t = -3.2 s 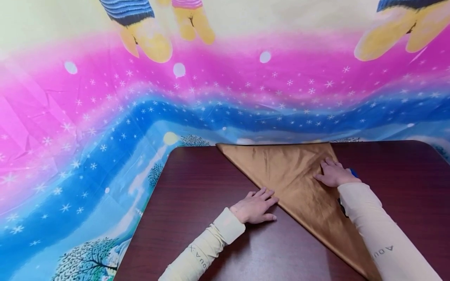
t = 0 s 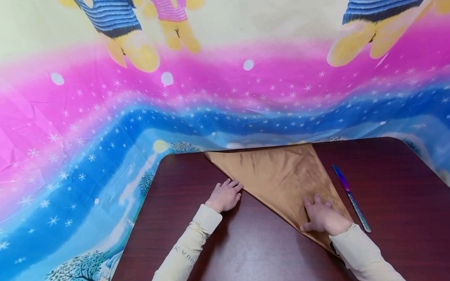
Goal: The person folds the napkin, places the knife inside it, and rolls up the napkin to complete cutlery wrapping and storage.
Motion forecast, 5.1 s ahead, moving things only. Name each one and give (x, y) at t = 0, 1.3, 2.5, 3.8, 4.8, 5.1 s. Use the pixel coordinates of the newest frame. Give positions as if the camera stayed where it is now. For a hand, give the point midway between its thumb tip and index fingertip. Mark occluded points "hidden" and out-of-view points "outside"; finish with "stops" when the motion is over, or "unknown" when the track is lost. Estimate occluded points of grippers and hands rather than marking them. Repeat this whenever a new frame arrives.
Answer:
gold satin napkin: (290, 190) (277, 199) (272, 221) stops
left hand: (244, 190) (236, 221) (226, 247) (206, 236) stops
right hand: (307, 215) (308, 232) (321, 250) (326, 244) (327, 241) (327, 240)

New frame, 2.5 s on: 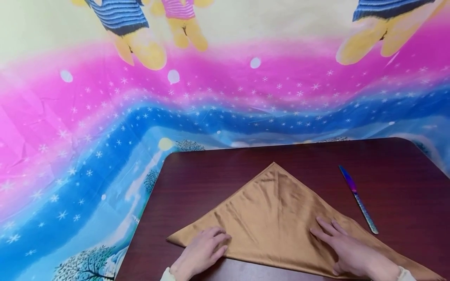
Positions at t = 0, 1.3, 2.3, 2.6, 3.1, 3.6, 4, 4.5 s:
left hand: (231, 245) (211, 235) (209, 233) (209, 234) (208, 235) stops
right hand: (326, 251) (332, 245) (333, 243) (333, 241) (336, 236) (338, 235) (355, 220) (369, 214)

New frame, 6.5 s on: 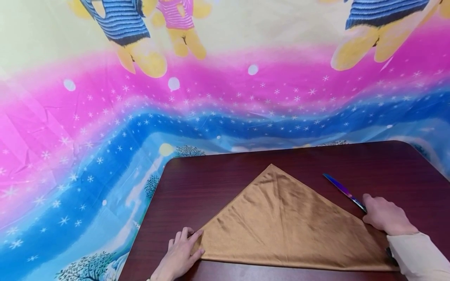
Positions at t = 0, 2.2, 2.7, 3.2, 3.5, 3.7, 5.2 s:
iridescent table knife: (354, 201) hidden (347, 199) (340, 200) (334, 202) (331, 202) (315, 212)
left hand: (206, 242) (187, 242) (184, 244) (183, 245) (184, 246) stops

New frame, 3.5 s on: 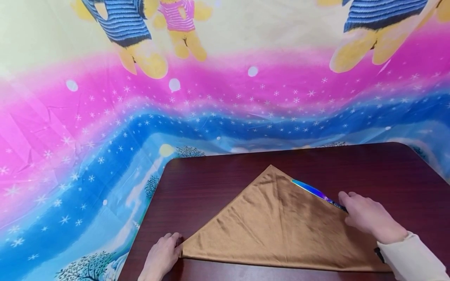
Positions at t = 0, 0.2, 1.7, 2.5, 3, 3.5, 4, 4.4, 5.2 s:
iridescent table knife: (333, 202) (330, 203) (314, 213) (306, 219) (301, 224) (298, 232) (294, 240) (293, 246) (290, 250)
right hand: (349, 214) (346, 214) (330, 222) (325, 227) (321, 231) (319, 238) (316, 245) (314, 248) (310, 251)

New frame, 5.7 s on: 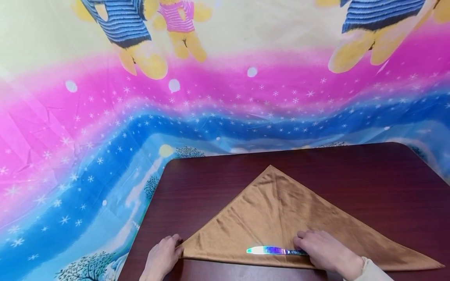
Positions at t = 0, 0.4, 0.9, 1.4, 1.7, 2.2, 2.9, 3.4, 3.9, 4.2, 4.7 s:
left hand: (185, 248) (185, 248) (184, 249) (184, 249) (185, 248) (185, 248) (185, 248) (184, 248) (187, 245) (198, 243) (216, 250)
right hand: (309, 253) (309, 253) (308, 253) (306, 254) (305, 254) (306, 255) (311, 256) (313, 257) (318, 257) (326, 254) (338, 250)

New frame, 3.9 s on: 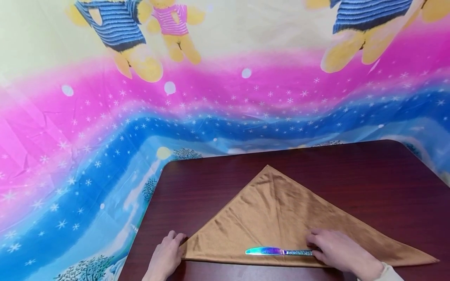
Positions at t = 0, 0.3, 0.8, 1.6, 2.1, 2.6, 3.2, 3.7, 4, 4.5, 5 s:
gold satin napkin: (273, 223) (273, 223) (273, 223) (272, 218) (269, 210) (267, 205) stops
left hand: (186, 247) (196, 244) (214, 250) (212, 243) (210, 233) (208, 229) (192, 231) (178, 234) (175, 237) (176, 240) (177, 235)
right hand: (315, 254) (323, 251) (335, 247) (336, 242) (329, 230) (325, 225) stops

